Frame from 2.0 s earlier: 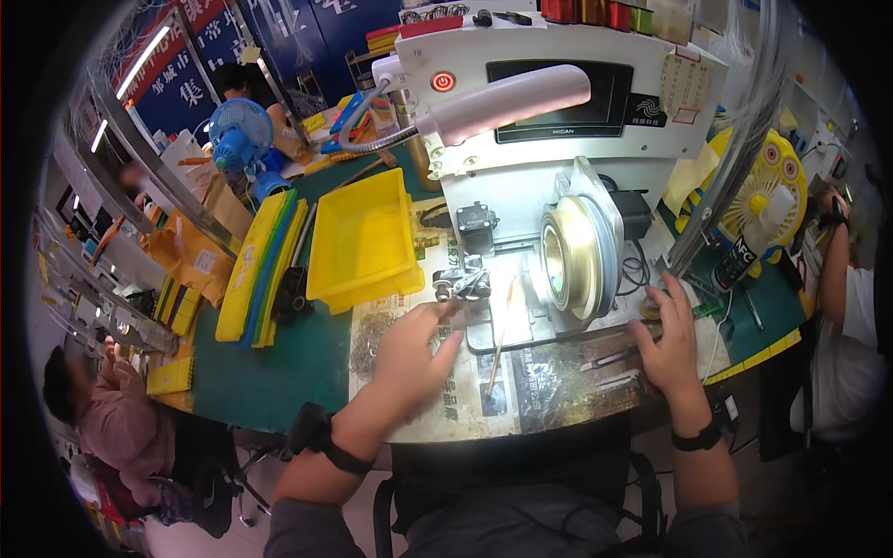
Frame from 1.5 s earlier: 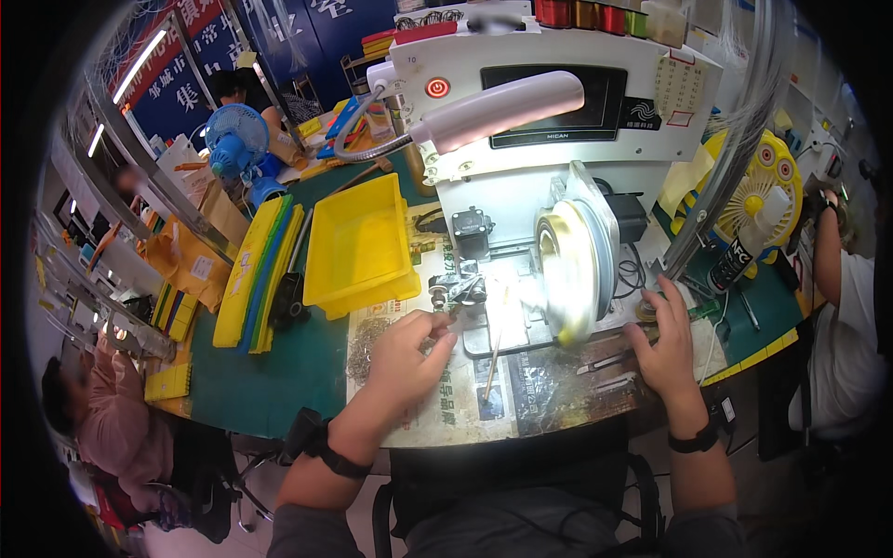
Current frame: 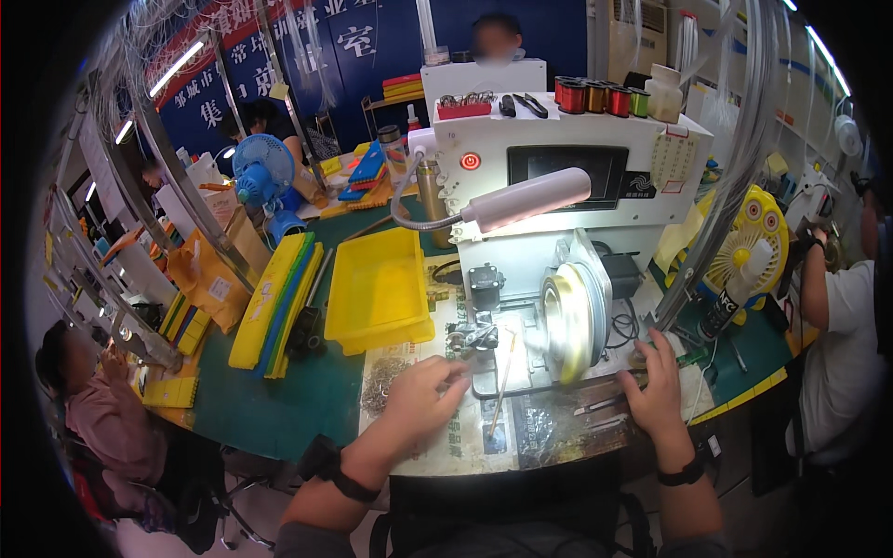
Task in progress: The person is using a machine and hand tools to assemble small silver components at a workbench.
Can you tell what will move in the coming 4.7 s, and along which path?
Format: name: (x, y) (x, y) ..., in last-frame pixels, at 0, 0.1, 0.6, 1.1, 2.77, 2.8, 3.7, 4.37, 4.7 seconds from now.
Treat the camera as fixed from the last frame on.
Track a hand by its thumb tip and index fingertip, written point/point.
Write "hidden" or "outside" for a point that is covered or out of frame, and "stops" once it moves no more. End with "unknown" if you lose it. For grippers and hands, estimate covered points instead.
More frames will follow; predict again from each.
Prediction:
small silver hook with clear line: hidden hidden hidden hidden hidden hidden (477, 344) (508, 378) (519, 381)
left hand: (466, 382)/(464, 371) (465, 383)/(464, 370) (420, 339)/(429, 329) (428, 330)/(433, 339) (363, 267)/(362, 263) (359, 265)/(356, 261) (469, 357)/(449, 364) (502, 380)/(500, 375) (506, 381)/(503, 375)
right hand: (624, 376)/(641, 345) (623, 376)/(641, 345) (618, 403)/(620, 389) (594, 425)/(600, 416) (555, 428)/(556, 425) (564, 426)/(566, 420) (506, 319)/(500, 327) (520, 371)/(514, 379) (532, 394)/(533, 382)

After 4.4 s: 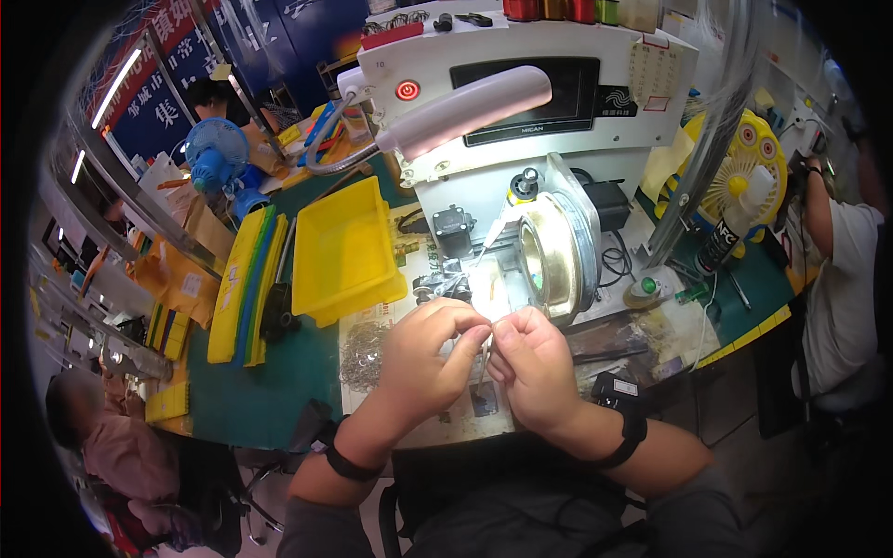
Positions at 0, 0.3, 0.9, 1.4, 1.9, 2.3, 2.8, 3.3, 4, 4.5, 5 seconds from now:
white glue bottle with needle tip: (758, 190) (758, 190) (758, 190) (751, 185) (629, 314) (589, 303) (595, 300) (800, 212) (755, 189) stops
slim metal utility knife: (608, 354) (608, 354) (608, 354) (608, 354) (608, 354) (608, 354) (608, 354) (608, 354) (608, 354) (620, 339) (588, 319)
small silver hook with clear line: (490, 332) (501, 335) (479, 335) (479, 336) (503, 338) (507, 336) (506, 336) (488, 339) (491, 336) (499, 339) (506, 336)
left hand: (482, 335)/(480, 330) (488, 336)/(482, 330) (472, 334)/(469, 328) (474, 332)/(472, 330) (497, 334)/(491, 326) (497, 333)/(492, 329) (498, 335)/(491, 330) (487, 339)/(482, 334) (486, 333)/(481, 328) (492, 337)/(486, 329) (502, 338)/(492, 328)
right hand: (501, 323)/(496, 333) (517, 349)/(517, 335) (537, 358)/(534, 328) (746, 180)/(758, 187) (636, 336)/(651, 278) (571, 336)/(597, 285) (578, 325)/(599, 286) (805, 207)/(801, 201) (664, 327)/(665, 315) (645, 334)/(648, 321) (619, 325)/(611, 303)

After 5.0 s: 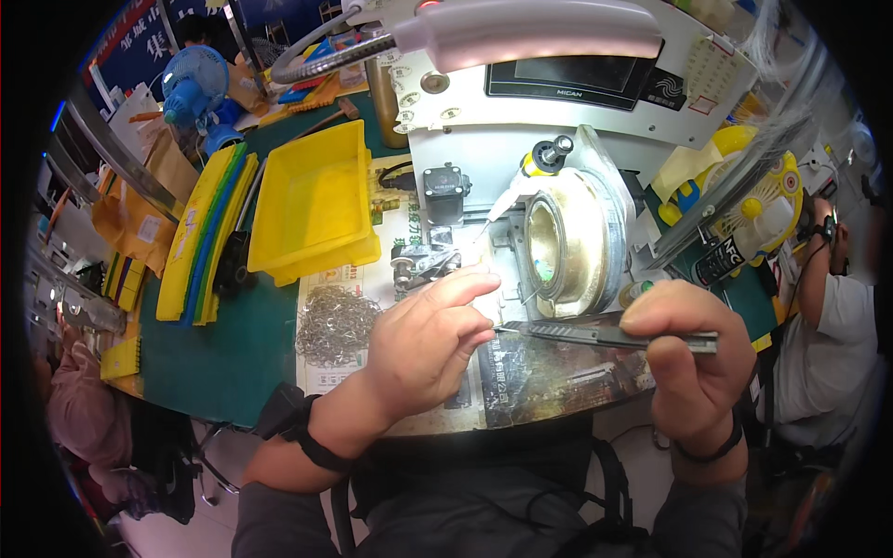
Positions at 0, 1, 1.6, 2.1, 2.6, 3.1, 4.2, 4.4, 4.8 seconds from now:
slim metal utility knife: (614, 336) (616, 318) (607, 350) stops
small silver hook with clear line: (497, 329) (501, 332) (476, 335) hidden hidden hidden (552, 353) (556, 359) hidden
left hand: (490, 329)/(483, 318) (494, 344)/(489, 328) (476, 328)/(473, 323) (548, 379)/(574, 350) (608, 365)/(631, 331) (603, 372)/(607, 367) (517, 359)/(538, 330) (534, 382)/(537, 353) (482, 358)/(476, 356)
right hand: (650, 351)/(638, 319) (656, 311)/(644, 301) (679, 295)/(698, 258) (633, 332)/(640, 326) (631, 356)/(640, 352) (657, 331)/(660, 327) (583, 380)/(594, 379) (575, 371)/(591, 371) (622, 367)/(622, 326)

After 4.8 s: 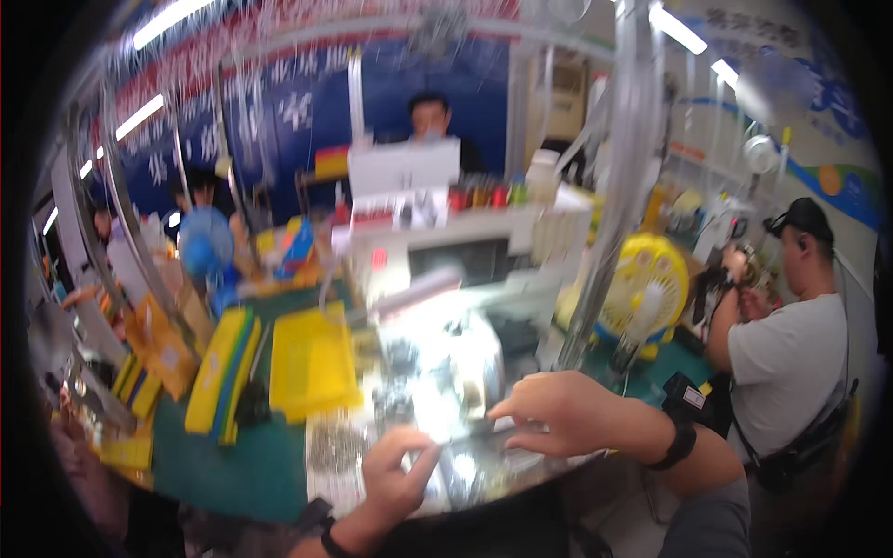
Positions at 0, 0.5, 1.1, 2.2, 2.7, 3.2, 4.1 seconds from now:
small silver hook with clear line: hidden hidden hidden (463, 463) (470, 468) (484, 466) (484, 464)
left hand: (434, 448)/(430, 447) (408, 435)/(407, 435) (414, 452)/(412, 450) (456, 471)/(454, 465) (460, 472)/(457, 466) (472, 474)/(471, 470) (476, 472)/(474, 472)
right hand: (515, 433)/(504, 408) (628, 89)/(634, 92) (594, 164)/(597, 161) (492, 461)/(472, 452) (482, 468)/(478, 467) (496, 465)/(495, 464) (493, 459)/(490, 449)

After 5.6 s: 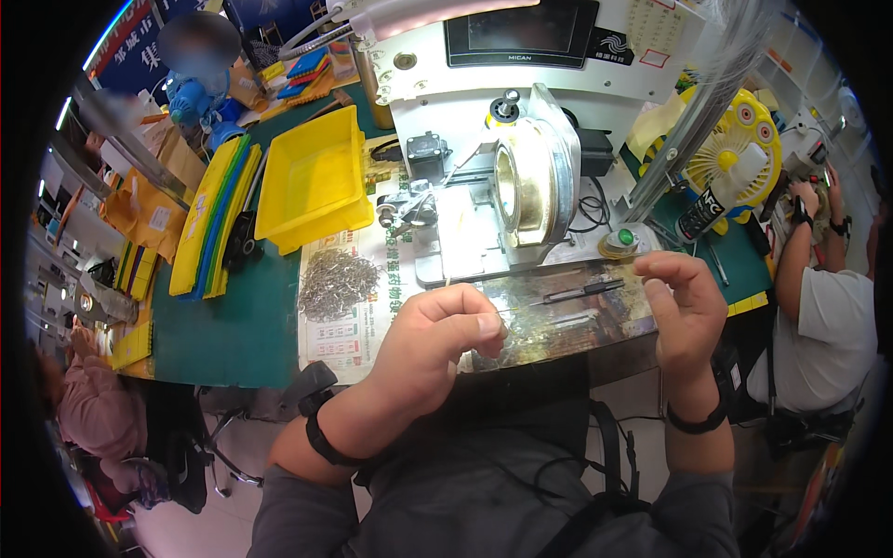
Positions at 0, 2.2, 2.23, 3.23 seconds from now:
small silver hook with clear line: (502, 325) (477, 310) (479, 310) (500, 324)
small dark clipper: hidden (657, 280) (635, 294) (512, 334)
left hand: (490, 322)/(488, 332) (463, 309)/(468, 320) (466, 310)/(470, 322) (488, 328)/(489, 332)
right hand: (650, 288)/(651, 268) (665, 287)/(665, 277) (641, 310)/(644, 296) (522, 340)/(515, 337)

